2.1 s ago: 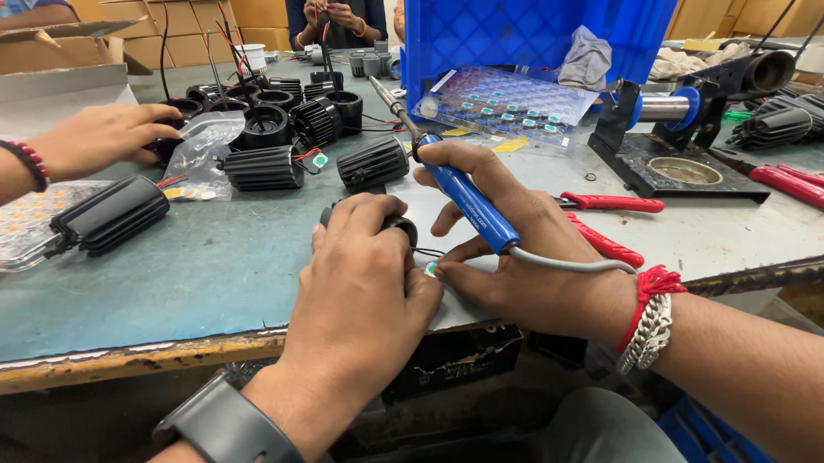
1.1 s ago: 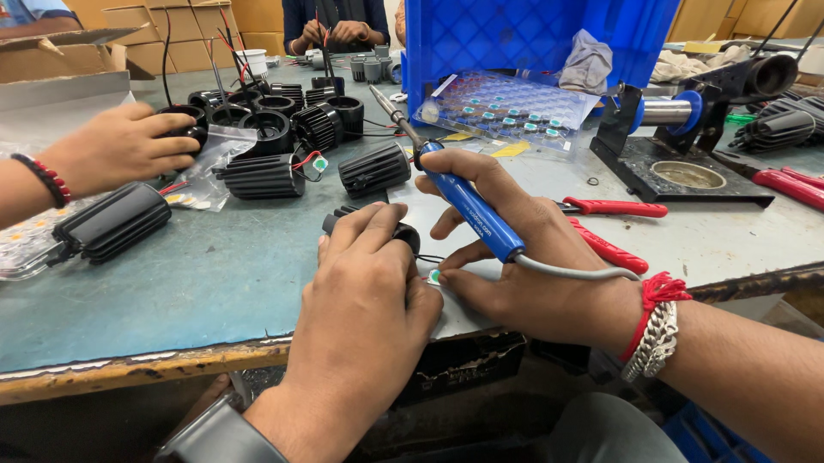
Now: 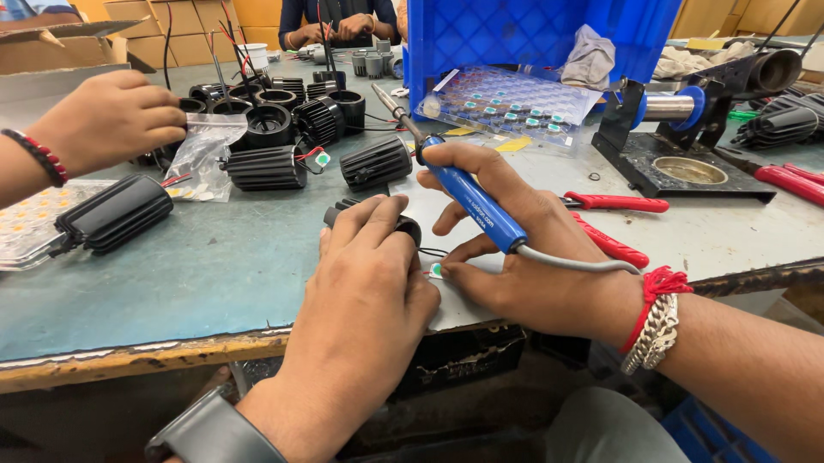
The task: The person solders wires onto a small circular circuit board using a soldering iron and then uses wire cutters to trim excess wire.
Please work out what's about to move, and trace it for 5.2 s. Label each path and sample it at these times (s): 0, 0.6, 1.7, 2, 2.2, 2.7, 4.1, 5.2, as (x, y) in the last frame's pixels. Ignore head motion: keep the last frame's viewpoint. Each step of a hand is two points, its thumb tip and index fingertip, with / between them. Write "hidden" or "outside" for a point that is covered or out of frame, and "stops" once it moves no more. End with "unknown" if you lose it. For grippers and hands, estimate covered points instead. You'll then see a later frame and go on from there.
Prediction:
blue soldering iron: (467, 193) (465, 193) (511, 160) (513, 159) (514, 156) (522, 148) (527, 148) (469, 192)
black finned lamp housing with wires: (390, 225) (390, 226) (396, 228) (399, 226) (396, 224) (350, 212) (362, 226) (389, 240)
small LED circuit board: (435, 270) (433, 271) (451, 264) (451, 264) (451, 264) hidden (427, 239) (440, 286)
left hand: (421, 279)/(406, 264) (425, 274)/(407, 273) (395, 253)/(400, 166) (404, 250)/(402, 164) (394, 251)/(399, 165) (358, 248)/(312, 161) (366, 260)/(336, 179) (385, 282)/(397, 207)
right hand: (444, 270)/(426, 151) (439, 271)/(424, 151) (463, 243)/(487, 108) (465, 241)/(486, 108) (469, 239)/(488, 106) (476, 233)/(502, 97) (475, 230)/(504, 96) (449, 285)/(432, 147)

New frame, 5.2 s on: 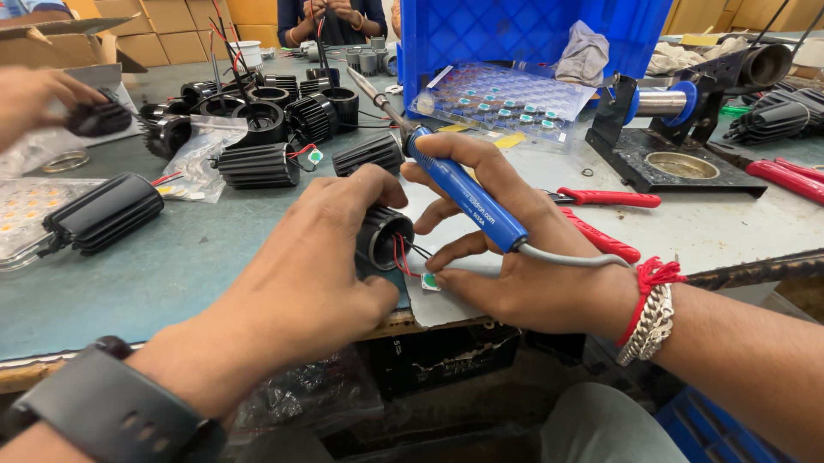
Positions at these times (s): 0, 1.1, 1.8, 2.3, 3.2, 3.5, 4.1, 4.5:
blue soldering iron: (460, 188) (454, 187) (451, 184) (451, 184) (605, 86) (696, 74) (665, 226) (659, 231)
small LED circuit board: (430, 282) (423, 270) (422, 267) (421, 267) (428, 268) stops
left hand: (378, 279)/(389, 204) (412, 281)/(391, 272) (415, 273)/(397, 272) (416, 272)/(399, 263) (418, 274)/(398, 261) (418, 271)/(398, 268) (420, 274)/(400, 271) (425, 275)/(402, 271)
right hand: (441, 282)/(421, 143) (425, 272)/(412, 144) (427, 265)/(413, 145) (430, 266)/(414, 143) (596, 90)/(578, 33) (740, 114)/(723, 43) (717, 240)/(669, 201) (705, 248)/(666, 201)

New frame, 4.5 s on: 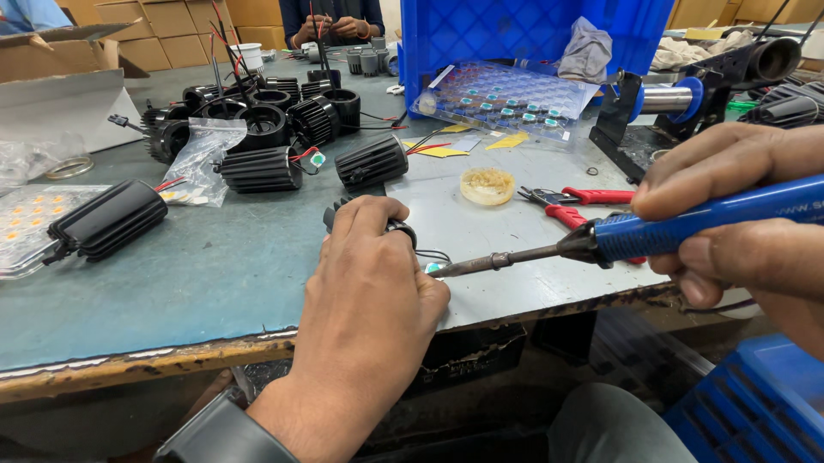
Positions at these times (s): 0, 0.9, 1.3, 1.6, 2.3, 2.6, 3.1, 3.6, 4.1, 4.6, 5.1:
blue soldering iron: (663, 231) (659, 211) (660, 214) (652, 221) (672, 132) (549, 159) (468, 189) (468, 188) (465, 189) (461, 189) (458, 193)
black finned lamp housing with wires: (390, 229) (389, 229) (389, 229) (389, 230) (388, 229) (389, 229) (397, 232) (336, 212) (328, 219) (329, 216) (392, 227)
left hand: (427, 278)/(404, 274) (424, 273)/(403, 259) (422, 274)/(402, 271) (423, 278)/(405, 265) (421, 276)/(403, 270) (417, 275)/(403, 271) (404, 279)/(396, 273) (393, 292)/(391, 270) (406, 286)/(387, 274) (419, 263)/(403, 247) (412, 264)/(401, 257)
right hand: (711, 249)/(671, 202) (703, 224)/(662, 196) (706, 225)/(661, 189) (696, 231)/(655, 198) (696, 169)/(695, 108) (504, 204)/(505, 135) (434, 272)/(434, 161) (431, 275)/(436, 161) (430, 274)/(432, 161) (424, 277)/(430, 159) (430, 273)/(428, 164)

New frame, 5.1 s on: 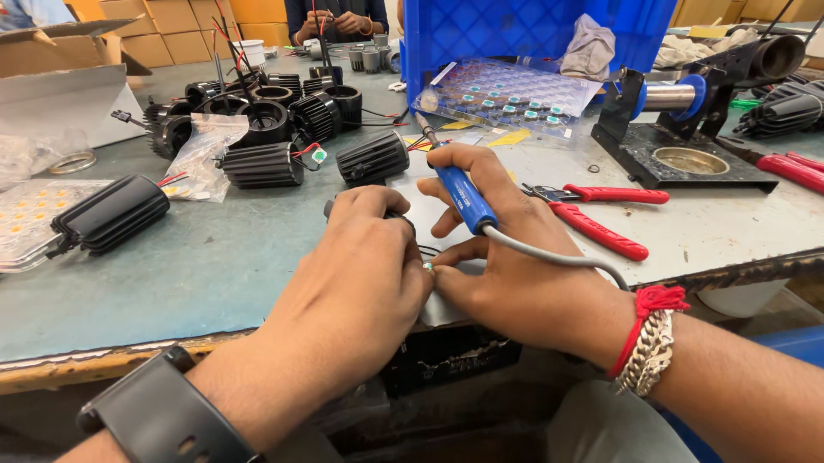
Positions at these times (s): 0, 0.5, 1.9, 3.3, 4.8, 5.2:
blue soldering iron: (460, 188) (456, 187) (459, 191) (657, 146) (630, 157) (629, 151)
left hand: (413, 259)/(402, 253) (416, 261)/(405, 264) (408, 276)/(402, 267) (413, 277)/(403, 275) stops
right hand: (431, 268)/(430, 159) (427, 268)/(422, 157) (437, 269)/(428, 158) (718, 158)/(678, 122) (683, 168)/(621, 132) (680, 157)/(627, 123)

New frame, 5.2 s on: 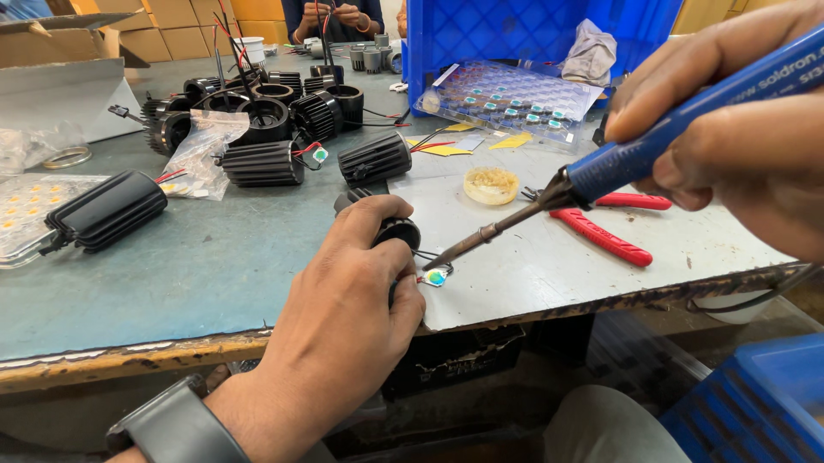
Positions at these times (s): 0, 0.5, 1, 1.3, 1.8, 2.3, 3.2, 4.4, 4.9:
blue soldering iron: hidden hidden hidden hidden hidden (644, 151) outside outside outside
black finned lamp housing with wires: (393, 230) (392, 229) (392, 229) (391, 229) (392, 230) (391, 230) (386, 230) (372, 249) (450, 205)
small LED circuit board: (435, 278) (436, 278) (436, 278) (436, 278) (435, 279) (434, 278) (437, 273) (428, 268) (549, 203)
left hand: (413, 279)/(404, 279) (410, 281)/(402, 281) (412, 281)/(403, 281) (412, 281)/(403, 281) (411, 283)/(402, 281) (412, 283)/(403, 279) (413, 284)/(409, 270) (354, 273)/(407, 226) (455, 246)/(493, 159)
right hand: (681, 164)/(629, 129) (688, 175)/(628, 145) (679, 175)/(624, 137) (680, 171)/(623, 135) (684, 172)/(630, 141) (700, 154)/(654, 118) (807, 70)/(799, 57) (777, 105)/(783, 115) (580, 216)/(567, 170)

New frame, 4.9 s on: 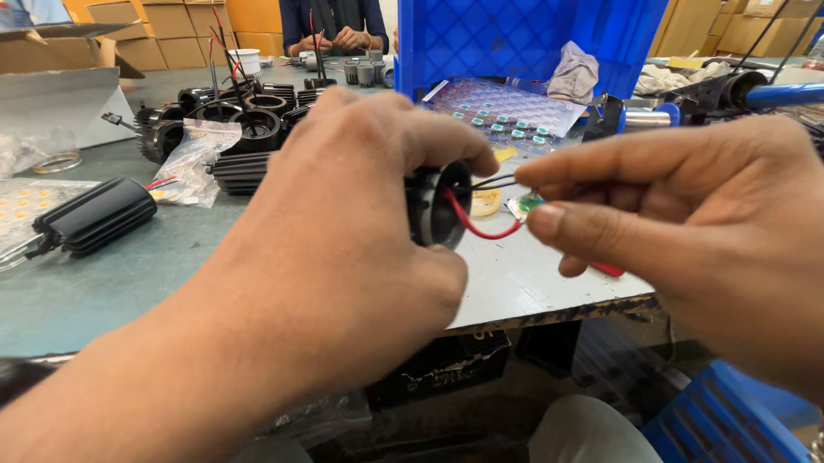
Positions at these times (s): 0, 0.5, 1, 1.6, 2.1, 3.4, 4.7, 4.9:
black finned lamp housing with wires: (431, 206) (452, 217) (445, 229) (403, 224) (443, 265) (449, 193) hidden hidden
small LED circuit board: (525, 206) (537, 249) (543, 247) (514, 200) (484, 119) (487, 117) (406, 131) (406, 131)
left hand: (436, 244)/(472, 164) (467, 265)/(483, 161) (489, 285)/(485, 178) (439, 285)/(426, 192) (477, 231)/(457, 182) (515, 203)/(497, 217) (391, 167)/(383, 155) (359, 177)/(366, 161)
right hand: (553, 218)/(542, 176) (578, 267)/(563, 231) (582, 260)/(570, 235) (631, 273)/(611, 254) (563, 299)/(533, 260) (475, 245)/(442, 232) (446, 247)/(441, 217) (451, 247)/(445, 218)

